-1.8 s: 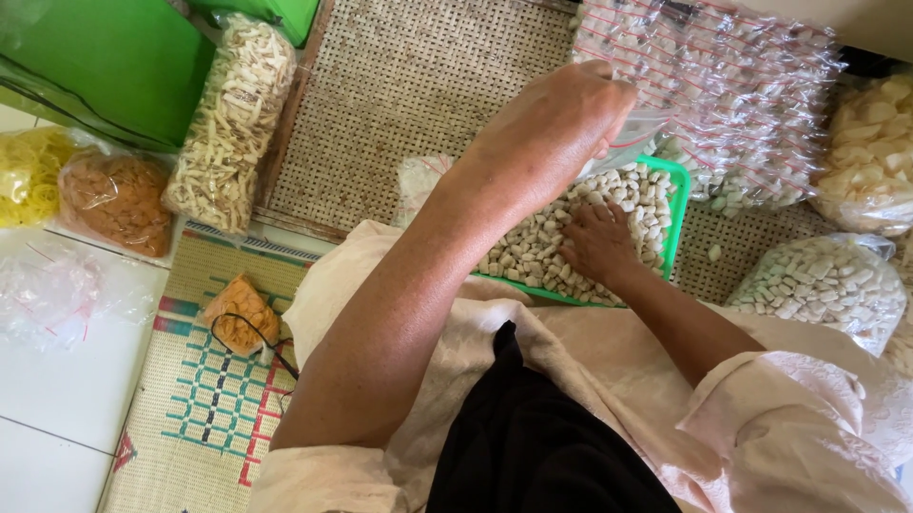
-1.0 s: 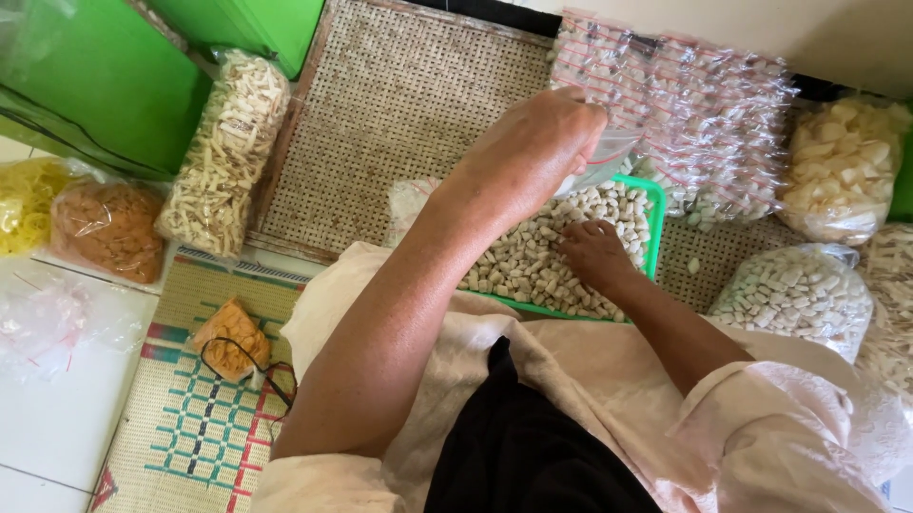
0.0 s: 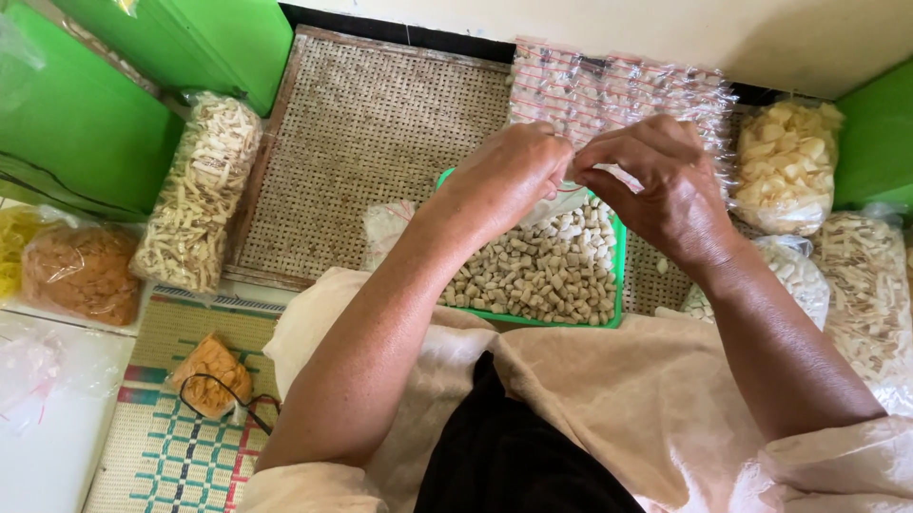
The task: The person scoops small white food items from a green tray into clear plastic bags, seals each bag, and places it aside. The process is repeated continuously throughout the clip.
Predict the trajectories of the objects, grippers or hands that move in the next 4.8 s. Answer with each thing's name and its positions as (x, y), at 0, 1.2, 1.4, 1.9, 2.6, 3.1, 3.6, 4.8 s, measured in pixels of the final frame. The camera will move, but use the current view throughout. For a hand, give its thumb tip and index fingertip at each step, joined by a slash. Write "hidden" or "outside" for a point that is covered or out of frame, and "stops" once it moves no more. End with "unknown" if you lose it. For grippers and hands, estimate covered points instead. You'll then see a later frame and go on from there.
small clear zip bag with red seal: (562, 198) (568, 160) (551, 154) (537, 148) (538, 163) (545, 178) (544, 189) (561, 128)
left hand: (552, 192)/(545, 193) (542, 157)/(535, 163) (530, 155)/(524, 161) (510, 146)/(505, 162) (515, 165)/(505, 175) (528, 179)/(523, 192) (553, 186)/(541, 183) (536, 137)/(522, 134)
right hand: (575, 176)/(581, 167) (570, 194)/(559, 176) (557, 208)/(547, 204) (534, 239)/(533, 229) (546, 198)/(554, 185) (570, 157)/(571, 138) (584, 173)/(544, 166) (583, 143)/(581, 119)

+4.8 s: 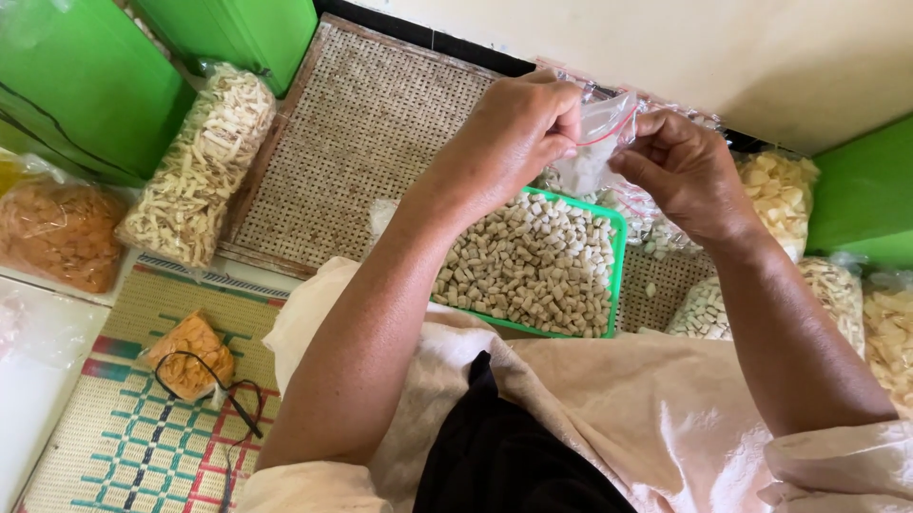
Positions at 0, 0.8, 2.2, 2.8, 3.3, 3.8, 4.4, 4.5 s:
small clear zip bag with red seal: (596, 145) (590, 149) (580, 162) (580, 196) (573, 205) stops
left hand: (574, 150)/(565, 145) (567, 162)/(576, 139) (559, 163)/(554, 171) (568, 181)/(558, 195) (563, 183)/(562, 187) (565, 184)/(563, 190) (570, 186)/(563, 198) (576, 189)/(563, 201)
right hand: (611, 162)/(612, 140) (587, 165)/(605, 124) (552, 317)/(549, 307) (602, 161)/(617, 133) (595, 177)/(587, 168) (596, 189)/(585, 189) (609, 189)/(576, 201) (609, 188)/(576, 200)

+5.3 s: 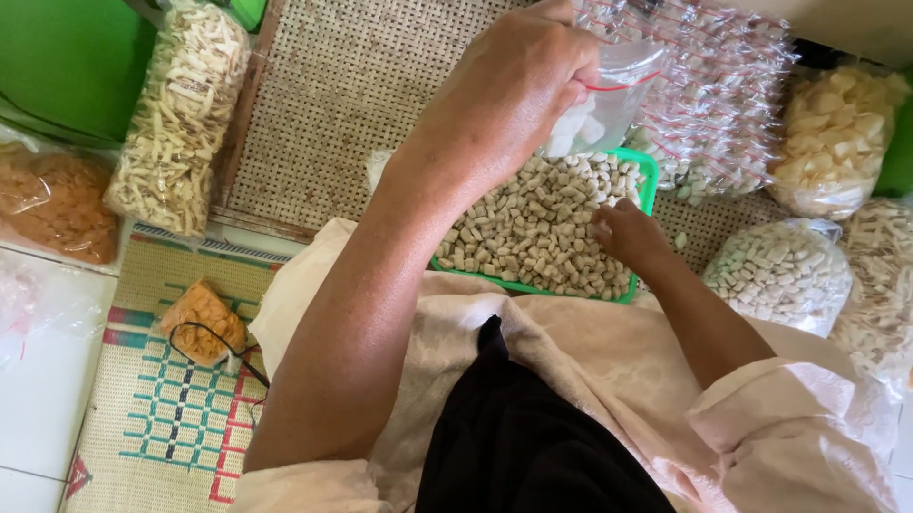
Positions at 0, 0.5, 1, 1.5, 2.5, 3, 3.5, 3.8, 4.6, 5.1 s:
small clear zip bag with red seal: (606, 100) (610, 98) (611, 115) (605, 124) (624, 78) (623, 80) (624, 84) (624, 86) (624, 75) (618, 71)
left hand: (583, 87)/(566, 105) (585, 83)/(575, 100) (593, 91)/(584, 110) (594, 116)/(602, 101) (602, 71)/(588, 86) (592, 57)/(574, 87) (591, 58)/(580, 84) (595, 58)/(590, 90) (578, 56)/(583, 75) (576, 52)/(581, 71)
right hand: (593, 233)/(595, 225) (592, 234)/(589, 220) (712, 66)/(706, 34) (651, 73)/(623, 70) (611, 113)/(627, 20) (620, 96)/(636, 33) (628, 96)/(656, 2) (630, 112)/(644, 10) (617, 163)/(613, 149) (577, 235)/(572, 225)

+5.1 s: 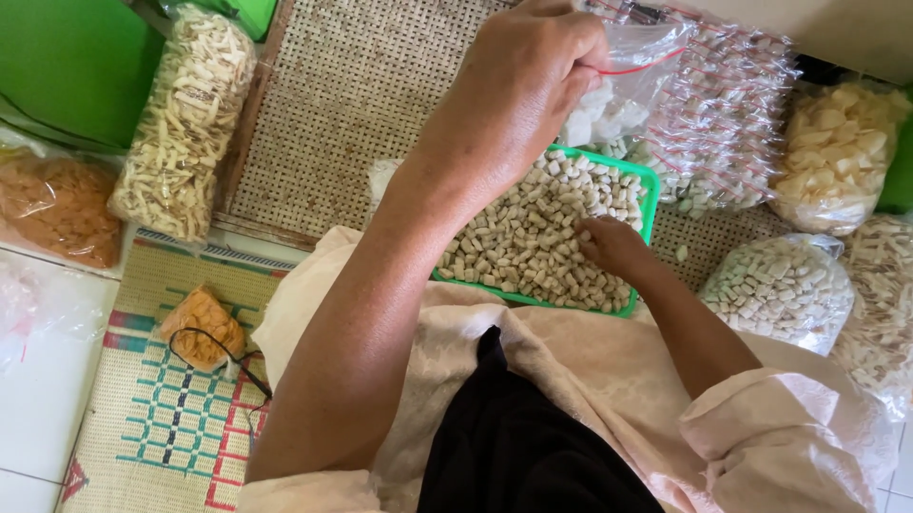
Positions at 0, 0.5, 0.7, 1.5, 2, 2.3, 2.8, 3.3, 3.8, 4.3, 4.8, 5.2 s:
small clear zip bag with red seal: (628, 86) (613, 90) (614, 87) (615, 81) (628, 113) (623, 122) (609, 126) (614, 126) (617, 99) (604, 103) (599, 120) (606, 131)
small white food piece: hidden hidden hidden hidden hidden hidden hidden hidden hidden hidden (661, 102) (649, 75)
left hand: (586, 66)/(591, 85) (573, 68)/(563, 92) (577, 65)/(567, 83) (585, 70)/(583, 81) (600, 101)/(595, 118) (603, 106)/(608, 116) (608, 109)/(608, 111) (603, 84)/(598, 109) (576, 72)/(554, 104) (583, 80)/(558, 103) (580, 86)/(562, 113) (583, 115)/(582, 121)
right hand: (581, 243)/(577, 232) (564, 200)/(556, 190) (543, 187)/(533, 167) (541, 171)/(543, 162) (702, 36)/(730, 18) (649, 72)/(661, 66) (627, 134)/(631, 108) (653, 95)/(658, 93) (564, 219)/(560, 221) (556, 244)/(560, 236) (657, 117)/(653, 94) (648, 80)/(669, 60)

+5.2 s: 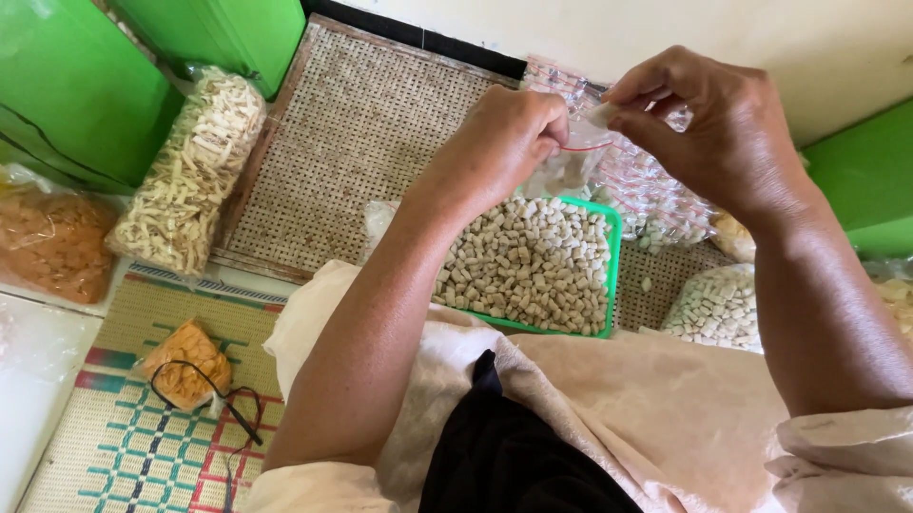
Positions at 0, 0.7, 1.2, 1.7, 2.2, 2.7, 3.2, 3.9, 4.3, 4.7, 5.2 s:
small clear zip bag with red seal: (573, 160) (567, 160) (571, 156) (572, 153) (575, 162) (582, 157) (576, 151) (575, 155) (581, 172) (575, 179) (583, 182)
small white food piece: hidden hidden hidden hidden hidden hidden hidden (516, 261) (632, 135) hidden hidden
left hand: (555, 149)/(555, 152) (555, 148)/(558, 141) (560, 141)/(565, 130) (564, 123)/(585, 72) (550, 138)/(558, 130) (543, 135)/(552, 148) (535, 136)/(548, 148) (533, 142)/(545, 149) (555, 155)/(552, 163) (562, 164)/(568, 168) (567, 162)/(569, 161)
right hand: (601, 120)/(615, 105) (590, 131)/(582, 125) (598, 132)/(602, 125) (609, 130)/(610, 122) (601, 134)/(606, 130) (669, 110)/(677, 91) (503, 270)/(501, 267) (518, 262)/(517, 259) (637, 143)/(642, 123) (604, 154)/(607, 148) (600, 162)/(605, 153)

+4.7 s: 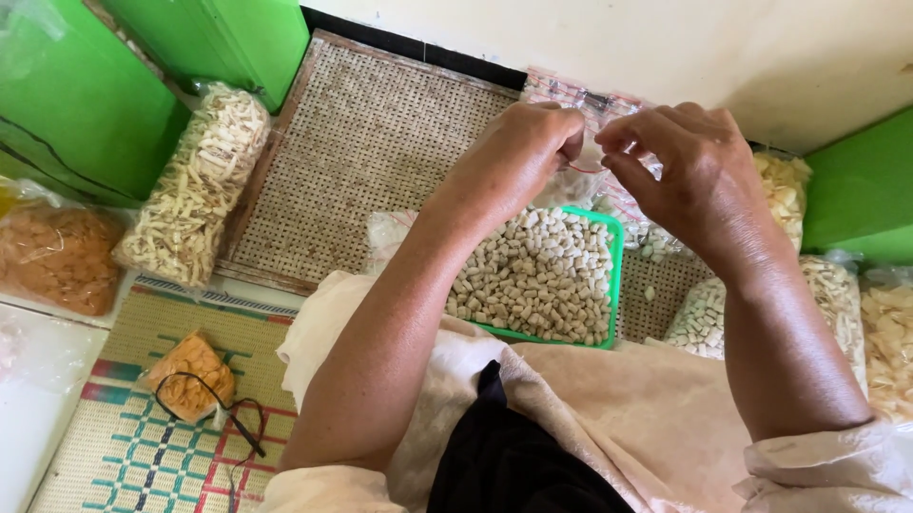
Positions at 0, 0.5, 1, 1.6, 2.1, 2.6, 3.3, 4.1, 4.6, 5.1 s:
small clear zip bag with red seal: (578, 177) (585, 179) (600, 139) (533, 202) (517, 215) (510, 213) (545, 187) stops
left hand: (564, 163)/(570, 166) (569, 161)/(571, 159) (541, 139)/(562, 84) (485, 155)/(490, 100) (408, 116)/(371, 84) (385, 127)/(344, 89) (406, 109)/(396, 61) (415, 260)/(401, 246) (406, 253)/(401, 253) (359, 247)/(358, 244)
right hand: (606, 151)/(608, 145) (601, 159)/(606, 150) (615, 124)/(608, 103) (537, 184)/(534, 186) (520, 203)/(519, 201) (515, 209)/(506, 197) (659, 266)/(638, 251) unknown

